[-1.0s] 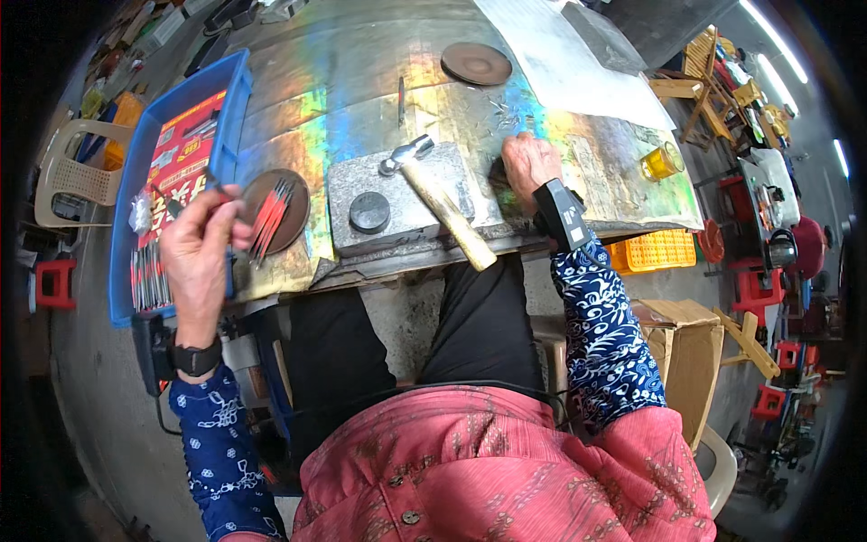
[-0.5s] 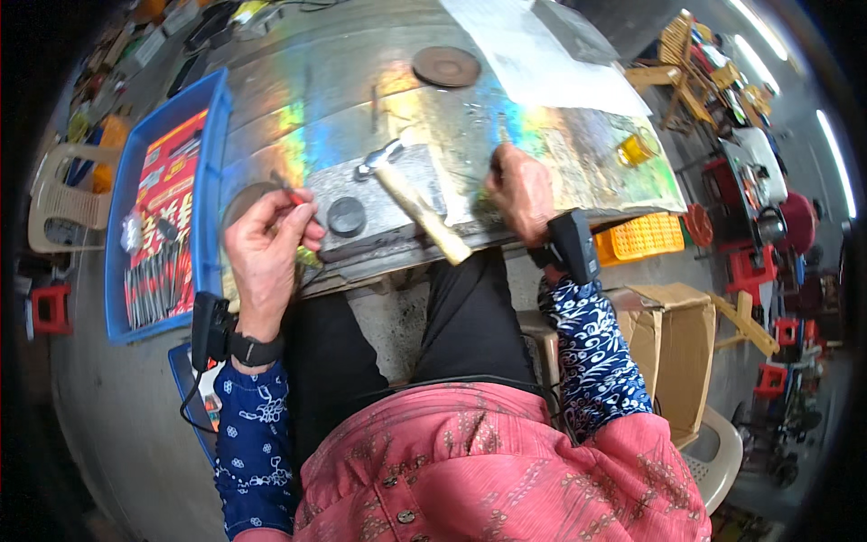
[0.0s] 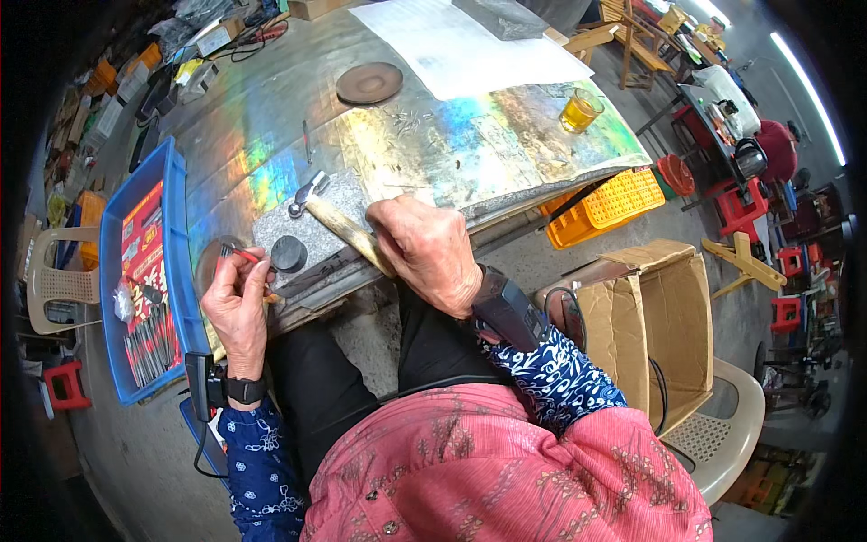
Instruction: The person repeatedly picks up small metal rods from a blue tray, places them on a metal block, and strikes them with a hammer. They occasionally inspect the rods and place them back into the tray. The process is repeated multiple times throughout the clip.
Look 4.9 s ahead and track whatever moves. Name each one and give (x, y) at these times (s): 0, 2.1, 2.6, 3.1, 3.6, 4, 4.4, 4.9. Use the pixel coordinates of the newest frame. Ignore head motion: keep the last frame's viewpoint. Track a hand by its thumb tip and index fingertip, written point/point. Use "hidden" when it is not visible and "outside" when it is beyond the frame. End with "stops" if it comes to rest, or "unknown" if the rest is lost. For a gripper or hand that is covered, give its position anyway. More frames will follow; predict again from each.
ball-peen hammer with wooden handle: (344, 228) (344, 228) (344, 217) (346, 217) (336, 192) (280, 213) (273, 223) (251, 231)
thin red and black metal rod: (247, 256) (242, 270) (244, 233) (258, 229) (280, 233) (287, 230) stops
left hand: (263, 262)/(261, 254) (257, 272)/(262, 260) (262, 238)/(262, 229) (274, 237)/(274, 230) (287, 243)/(280, 237) stops
right hand: (384, 231)/(376, 219) (335, 274)/(338, 267) (378, 256)/(373, 218) (379, 251)/(373, 214) (384, 223)/(382, 192) (370, 262)/(353, 217) (351, 257)/(337, 214) (314, 248)/(313, 210)

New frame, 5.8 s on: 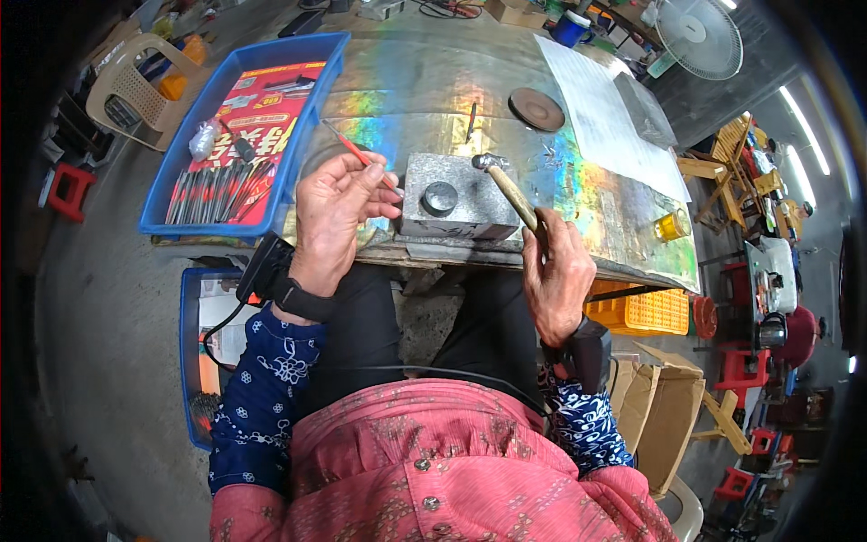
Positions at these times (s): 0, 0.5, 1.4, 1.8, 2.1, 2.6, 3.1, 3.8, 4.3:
ball-peen hammer with wooden handle: (512, 194) (491, 198) (493, 207) stops
thin red and black metal rod: (358, 153) (331, 176) hidden hidden hidden hidden hidden hidden hidden
thin red and black metal rod: hidden hidden hidden hidden hidden (236, 172) (235, 164) (351, 149) (406, 171)
left hand: (378, 162)/(382, 160) (324, 194)/(322, 176) (253, 192)/(250, 184) (243, 192)/(243, 188) (241, 198)/(238, 189) (237, 178)/(235, 171) (231, 174)/(229, 167) (361, 166)/(363, 156) (410, 190)/(409, 178)
right hand: (532, 235)/(541, 208) (506, 246)/(514, 210) (500, 244)/(515, 210) (500, 242)/(518, 216) (546, 219)/(551, 213) (534, 195)/(539, 192) (526, 186)/(533, 191) (558, 211)/(559, 208) (536, 225)/(537, 218)

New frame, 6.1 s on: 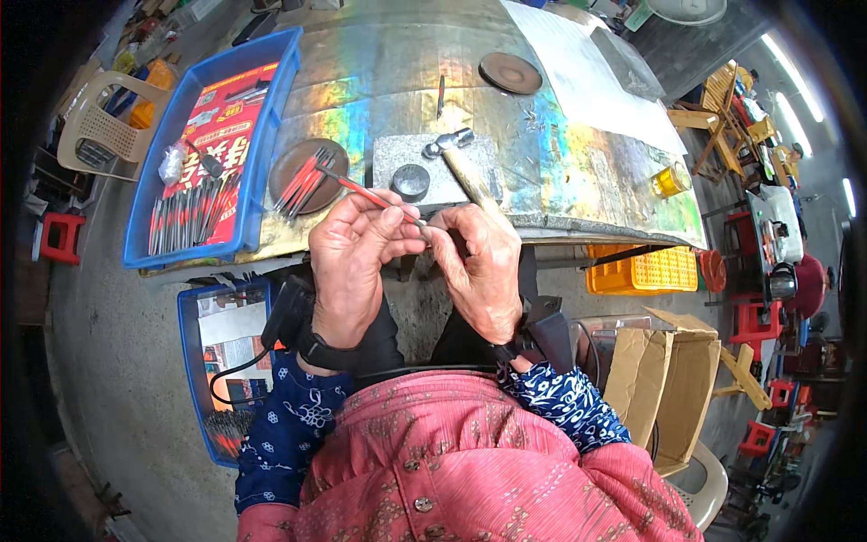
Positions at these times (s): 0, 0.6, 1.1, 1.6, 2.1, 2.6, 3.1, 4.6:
ball-peen hammer with wooden handle: (469, 179) (468, 179) (466, 176) (517, 132) (579, 105) (557, 73) (509, 132) (471, 181)
thin red and black metal rod: (366, 194) (373, 145) (385, 148) (416, 159) (419, 164) (419, 162) (418, 161) hidden
left hand: (390, 209)/(394, 196) (391, 164)/(395, 155) (403, 170)/(404, 163) (410, 175)/(410, 163) (413, 178)/(412, 164) (412, 175)/(412, 163) (413, 174)/(413, 162) (227, 189)/(226, 180)
right hand: (432, 231)/(439, 225) (484, 219)/(493, 188) (483, 221)/(492, 189) (536, 198)/(547, 169) (582, 208)/(595, 163) (602, 189)/(609, 145) (551, 194)/(553, 172) (485, 216)/(500, 182)

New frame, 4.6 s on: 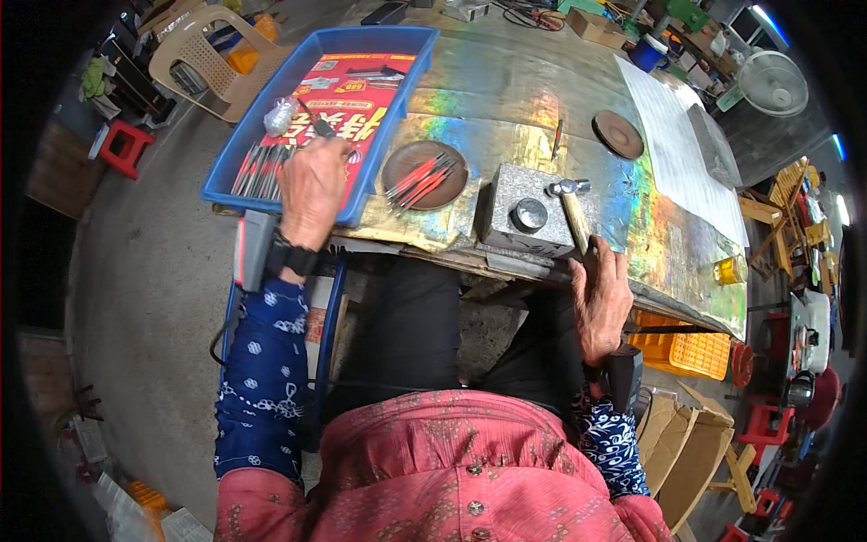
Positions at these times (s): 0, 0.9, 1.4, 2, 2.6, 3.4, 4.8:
thin red and black metal rod: hidden hidden hidden (398, 133) (495, 171) (497, 202) (492, 204)
left hand: (340, 159)/(342, 150) (313, 180)/(304, 174) (313, 176)/(309, 179) (403, 148)/(405, 142) (500, 195)/(500, 187) (513, 220)/(519, 213) (513, 223)/(513, 215)
right hand: (576, 262)/(597, 235) (593, 259)/(611, 240) (622, 233)/(624, 226) (609, 207)/(612, 219) (623, 243)/(629, 238) (546, 269)/(550, 252) (537, 262)/(546, 257)

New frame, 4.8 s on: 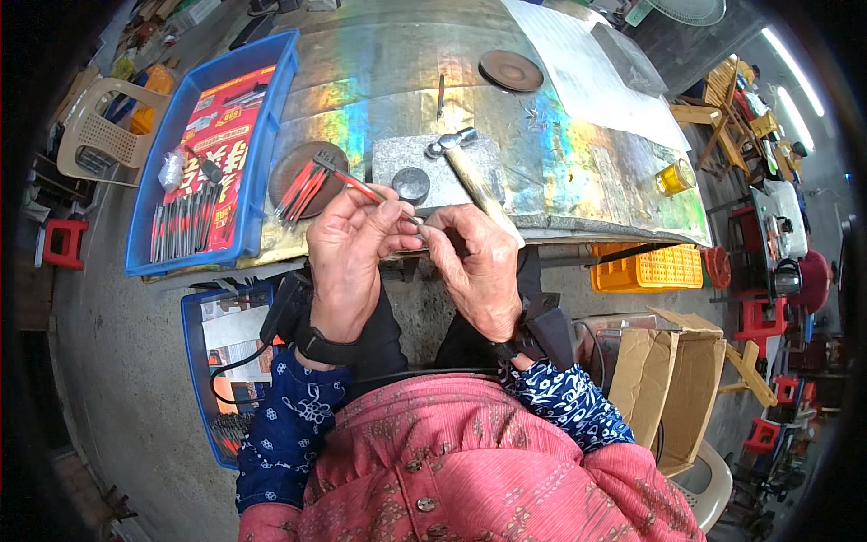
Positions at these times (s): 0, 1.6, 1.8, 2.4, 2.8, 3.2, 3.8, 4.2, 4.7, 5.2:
ball-peen hammer with wooden handle: (470, 180) (497, 143) (501, 142) (484, 133) (480, 132) (485, 123) (504, 118) (490, 163) (469, 170) (474, 184)
thin red and black metal rod: (363, 190) (409, 163) (413, 160) (417, 161) (417, 160) (417, 160) (417, 162) (337, 134) (286, 164) (301, 189)
left hand: (390, 202)/(391, 193) (412, 177)/(408, 165) (415, 177)/(411, 165) (415, 175)/(412, 162) (417, 179)/(412, 165) (416, 181)/(410, 165) (417, 178)/(413, 163) (366, 153)/(366, 145) (304, 178)/(300, 164) (287, 200)/(287, 202)
right hand: (432, 234)/(439, 225) (521, 198)/(532, 171) (542, 207)/(555, 175) (538, 200)/(540, 164) (545, 203)/(544, 157) (541, 191)/(538, 158) (559, 186)/(554, 163) (523, 204)/(530, 179) (496, 217)/(493, 176) (504, 220)/(517, 184)

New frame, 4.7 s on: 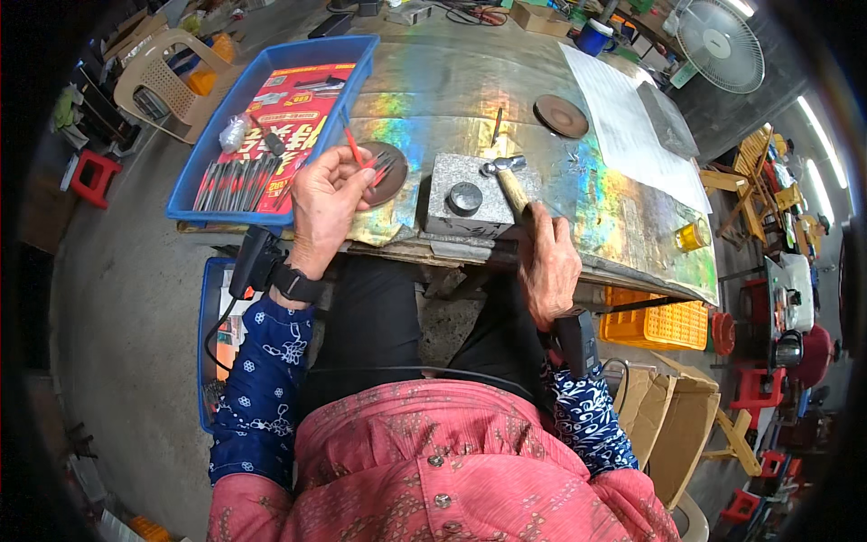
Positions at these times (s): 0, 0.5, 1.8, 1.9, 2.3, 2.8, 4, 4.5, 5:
thin red and black metal rod: (356, 153) (357, 181) hidden hidden hidden hidden hidden hidden hidden
thin red and black metal rod: hidden hidden hidden hidden hidden hidden (270, 125) (326, 140) (358, 150)
left hand: (370, 169)/(368, 157) (343, 188)/(342, 190) (292, 136)/(293, 128) (265, 147)/(262, 140) (256, 184)/(251, 182) (286, 196)/(275, 185) (273, 145)/(273, 139) (329, 156)/(334, 147) (366, 165)/(370, 155)
right hand: (529, 243)/(534, 206) (537, 245)/(553, 216) (549, 256)/(560, 239) (555, 256)/(560, 241) (571, 240)/(573, 226) (560, 239)/(561, 226) (556, 206)/(559, 207) (543, 204)/(550, 199) (554, 220)/(564, 212)

